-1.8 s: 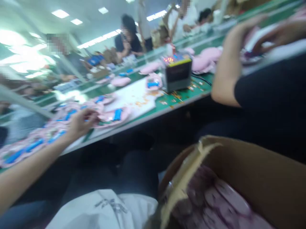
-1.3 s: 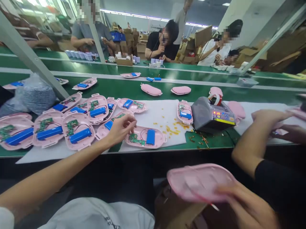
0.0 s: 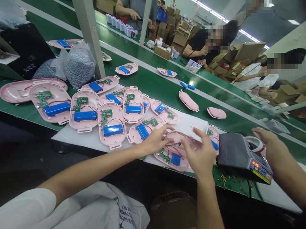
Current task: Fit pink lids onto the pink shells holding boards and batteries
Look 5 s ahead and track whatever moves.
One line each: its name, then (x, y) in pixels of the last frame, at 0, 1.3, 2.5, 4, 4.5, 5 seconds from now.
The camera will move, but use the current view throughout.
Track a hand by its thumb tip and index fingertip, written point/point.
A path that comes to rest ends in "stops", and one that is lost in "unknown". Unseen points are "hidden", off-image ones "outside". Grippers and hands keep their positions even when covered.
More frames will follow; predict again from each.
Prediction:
pink lid with wires: (184, 142) (169, 140) (165, 145) hidden (193, 102) (193, 102)
pink shell with board and battery: (172, 158) (172, 158) (164, 154) hidden (192, 105) (192, 105)
pink shell with board and battery: (145, 130) (145, 130) (145, 130) hidden (175, 147) (182, 155)
left hand: (174, 140)/(175, 131) (175, 136)/(168, 136) (166, 145)/(175, 142) unknown
right hand: (183, 138)/(193, 130) (256, 178)/(253, 181) (179, 152)/(176, 150) outside unknown

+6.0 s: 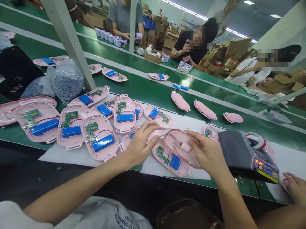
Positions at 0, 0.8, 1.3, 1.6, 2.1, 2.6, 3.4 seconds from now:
pink lid with wires: (184, 147) (192, 155) (187, 157) (185, 155) (186, 152) (172, 142) hidden
pink shell with board and battery: (133, 137) (140, 133) (140, 137) stops
left hand: (163, 139)/(166, 132) (159, 147)/(162, 144) (175, 147)/(178, 147) (176, 154)/(176, 156) (174, 147)/(169, 136) (172, 142)/(170, 137) unknown
right hand: (191, 140)/(183, 133) (200, 149)/(192, 141) (194, 150)/(185, 142) (195, 149)/(185, 140) (189, 144)/(182, 138) (187, 144)/(187, 139) (255, 181)/(255, 184)

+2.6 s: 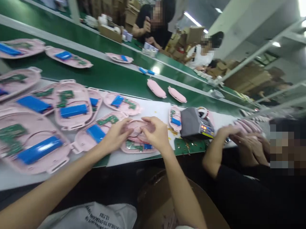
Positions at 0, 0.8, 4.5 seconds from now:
pink lid with wires: (139, 130) hidden (157, 89)
pink shell with board and battery: (98, 130) (98, 130) (140, 148)
right hand: (151, 129)/(151, 124) (202, 144)/(202, 146) (195, 192)/(191, 185)

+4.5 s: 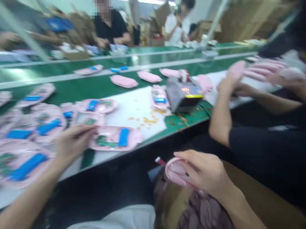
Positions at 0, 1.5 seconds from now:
pink lid with wires: (183, 173) (102, 129)
pink shell with board and battery: (115, 138) (101, 144)
left hand: (101, 125)/(98, 126) (84, 130)/(90, 124)
right hand: (180, 160)/(174, 154) (192, 96)/(187, 106)

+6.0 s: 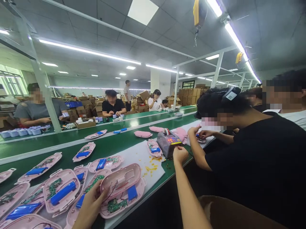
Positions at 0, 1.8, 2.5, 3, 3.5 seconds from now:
pink lid with wires: (120, 180) hidden hidden (114, 170) (99, 186)
right hand: (177, 143)/(177, 147) (176, 148)/(177, 150) (182, 151)/(181, 154) (175, 152)/(177, 154) (108, 183)/(113, 186)

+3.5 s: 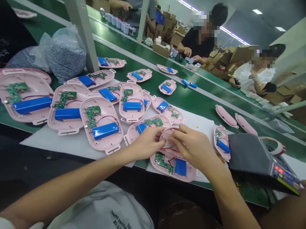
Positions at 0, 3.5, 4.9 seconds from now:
pink lid with wires: (172, 140) (222, 112) (222, 112)
pink shell with board and battery: (147, 127) (185, 166) (176, 167)
left hand: (166, 141)/(171, 140) (188, 150)/(190, 148) (181, 144)/(171, 139)

